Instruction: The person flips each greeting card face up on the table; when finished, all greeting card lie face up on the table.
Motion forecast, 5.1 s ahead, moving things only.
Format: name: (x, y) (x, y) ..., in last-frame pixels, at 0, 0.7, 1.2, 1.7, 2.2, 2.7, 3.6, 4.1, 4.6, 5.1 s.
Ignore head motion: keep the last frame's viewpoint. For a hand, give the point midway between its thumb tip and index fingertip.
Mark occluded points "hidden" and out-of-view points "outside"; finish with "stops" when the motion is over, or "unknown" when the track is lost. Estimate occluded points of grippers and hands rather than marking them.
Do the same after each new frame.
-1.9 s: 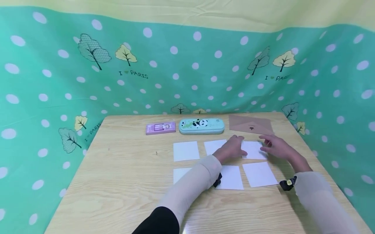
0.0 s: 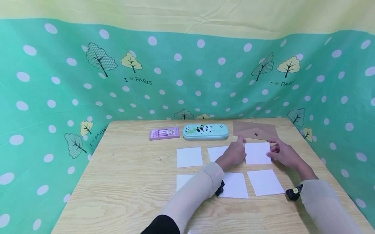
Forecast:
red calligraphy greeting card: (265, 182) (265, 182) (265, 182) (265, 182) (265, 182) (265, 182) (266, 184) (265, 176) (271, 175) (268, 178)
left hand: (245, 149) (244, 151) (245, 156) (244, 158) (251, 164) (256, 177) (253, 181) (254, 174) (258, 177) (256, 182)
right hand: (267, 150) (268, 149) (262, 153) (262, 154) (265, 161) (268, 171) (271, 177) (276, 172) (280, 170) (272, 175)

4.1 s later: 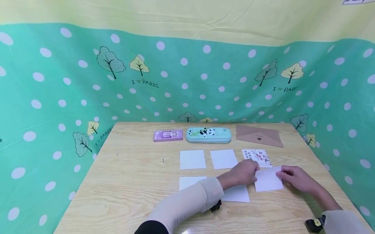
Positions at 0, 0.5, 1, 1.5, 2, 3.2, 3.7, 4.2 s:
left hand: (257, 178) (261, 180) (259, 185) (259, 185) (241, 169) (213, 159) (214, 158) (213, 152)
right hand: (279, 176) (283, 174) (275, 179) (274, 181) (264, 170) (231, 155) (232, 156) (234, 154)

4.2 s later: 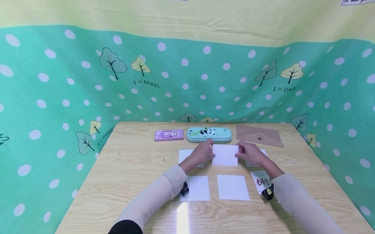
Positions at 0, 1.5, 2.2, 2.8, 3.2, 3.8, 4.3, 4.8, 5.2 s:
sunflower greeting card: (233, 187) (233, 187) (233, 187) (233, 187) (233, 187) (232, 181) (233, 173) (232, 178) (231, 182)
left hand: (213, 151) (213, 160) (219, 171) (222, 186) (221, 186) (221, 177) (218, 176) (221, 179) (221, 182)
right hand: (234, 153) (230, 158) (237, 167) (239, 182) (239, 183) (243, 181) (243, 172) (240, 178) (237, 181)

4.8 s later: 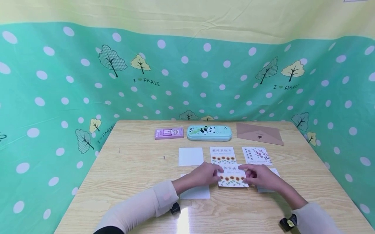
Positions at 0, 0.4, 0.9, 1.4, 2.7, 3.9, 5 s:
sunflower greeting card: (233, 176) (232, 181) (232, 182) (230, 185) stops
left hand: (221, 177) (221, 181) (221, 184) (217, 175) (179, 158) (178, 150) (180, 153)
right hand: (240, 176) (238, 179) (236, 181) (235, 173) (198, 154) (198, 149) (200, 153)

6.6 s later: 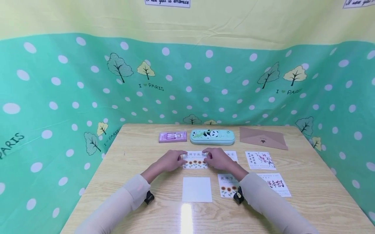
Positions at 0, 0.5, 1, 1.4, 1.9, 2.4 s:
white greeting card: (197, 189) (197, 189) (197, 189) (196, 189) (195, 186) (195, 175)
left hand: (184, 159) (182, 179) (183, 186) (183, 187) (182, 183) (180, 178)
right hand: (201, 157) (200, 172) (203, 183) (204, 187) (205, 184) (206, 177)

